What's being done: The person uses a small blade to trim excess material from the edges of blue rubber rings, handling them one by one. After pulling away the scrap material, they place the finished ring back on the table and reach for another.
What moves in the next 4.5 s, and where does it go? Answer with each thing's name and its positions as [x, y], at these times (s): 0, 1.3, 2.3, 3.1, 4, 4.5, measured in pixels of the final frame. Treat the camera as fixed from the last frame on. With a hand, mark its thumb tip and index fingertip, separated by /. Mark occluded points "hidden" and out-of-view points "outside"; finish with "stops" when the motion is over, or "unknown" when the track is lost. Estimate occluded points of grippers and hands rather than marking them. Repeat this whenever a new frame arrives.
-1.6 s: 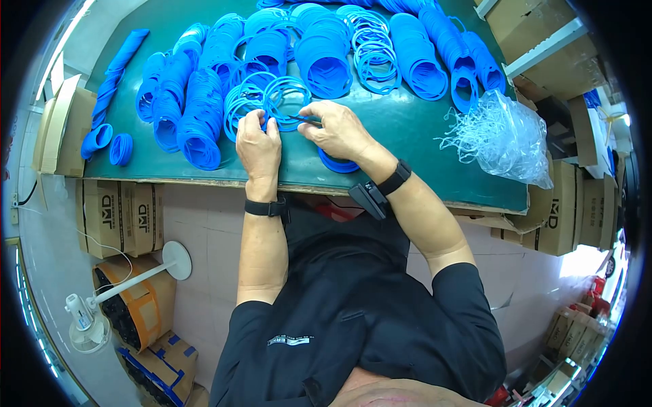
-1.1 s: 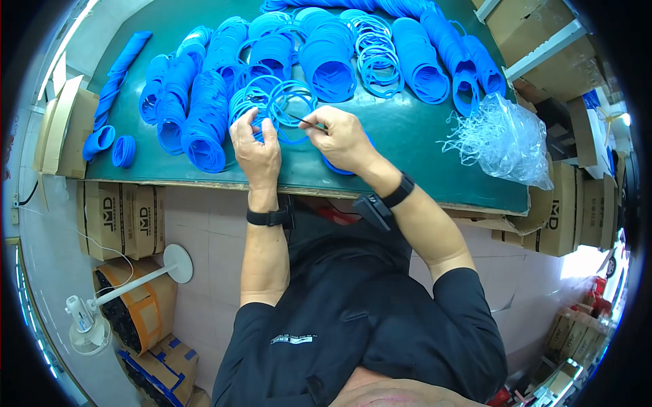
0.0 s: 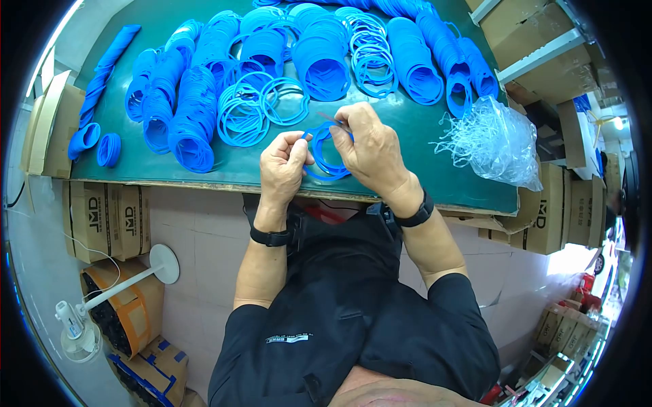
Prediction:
small metal blade: [333, 120] [309, 133] [309, 135] stops
right hand: [331, 132]/[340, 117] [322, 139]/[326, 144] [323, 140]/[327, 145] [324, 145]/[329, 149] [325, 145]/[329, 148] [323, 150]/[327, 152]

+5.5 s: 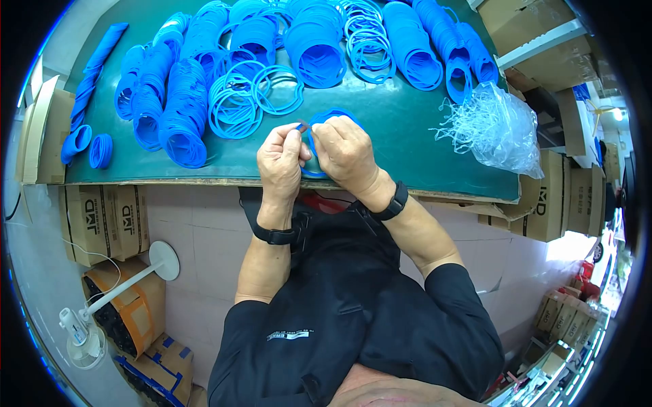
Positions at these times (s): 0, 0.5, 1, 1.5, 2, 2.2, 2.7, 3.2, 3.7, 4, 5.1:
small metal blade: [304, 128] [302, 129] [304, 128] [304, 130] [305, 142] [307, 142] [312, 152] [323, 155] [388, 209] [435, 192] [388, 153]
blue rubber ring: [322, 150] [321, 149] [322, 149] [321, 149] [321, 150] [322, 151] [318, 158] [319, 164] [280, 136] [278, 136] [334, 138]
thin rubber scrap strand: hidden hidden hidden hidden hidden hidden hidden hidden [343, 176] [408, 182] hidden
left hand: [294, 131]/[301, 127] [293, 131]/[301, 127] [294, 131]/[303, 126] [294, 130]/[303, 126] [303, 131]/[309, 127] [306, 134]/[312, 127] [301, 128]/[312, 139] [304, 130]/[311, 141] [249, 117]/[260, 125] [249, 120]/[261, 126] [317, 124]/[308, 118]
right hand: [320, 138]/[324, 140] [321, 139]/[323, 140] [323, 138]/[325, 139] [322, 143]/[322, 141] [315, 134]/[316, 129] [315, 133]/[321, 131] [325, 138]/[325, 136] [333, 154]/[334, 152] [385, 200]/[386, 197] [433, 186]/[437, 182] [377, 154]/[380, 138]

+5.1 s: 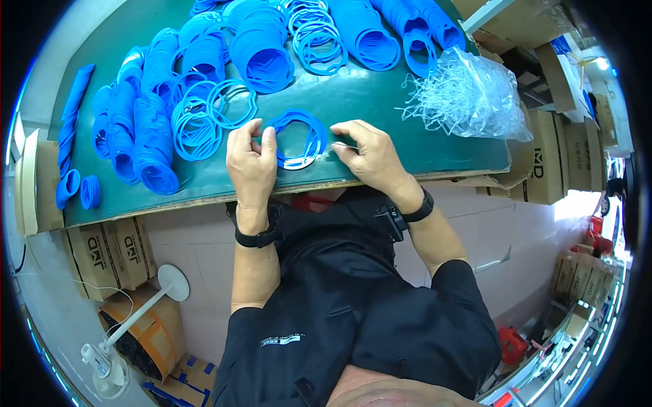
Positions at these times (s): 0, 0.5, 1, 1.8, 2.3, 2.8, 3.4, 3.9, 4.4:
small metal blade: [346, 144] [328, 152] [248, 125] [236, 130] [274, 98] [290, 105] [276, 123] [258, 129] [244, 142]
blue rubber ring: [232, 104] [232, 104] [227, 106] [225, 112] [244, 128] [248, 128] [283, 166] [274, 152] [272, 155]
blue rubber ring: hidden hidden [225, 105] [271, 88] stops
left hand: [269, 131]/[260, 127] [299, 169]/[287, 145] [228, 146]/[228, 138] [211, 139]/[209, 138] [224, 150]/[225, 145] [221, 151]/[226, 145] [256, 152]/[264, 151] [249, 146]/[254, 141] [241, 147]/[250, 137]
right hand: [335, 148]/[336, 131] [323, 156]/[322, 134] [245, 132]/[243, 117] [237, 131]/[236, 127] [259, 103]/[264, 88] [269, 112]/[276, 114] [270, 142]/[269, 131] [266, 133]/[267, 131] [257, 145]/[263, 146]

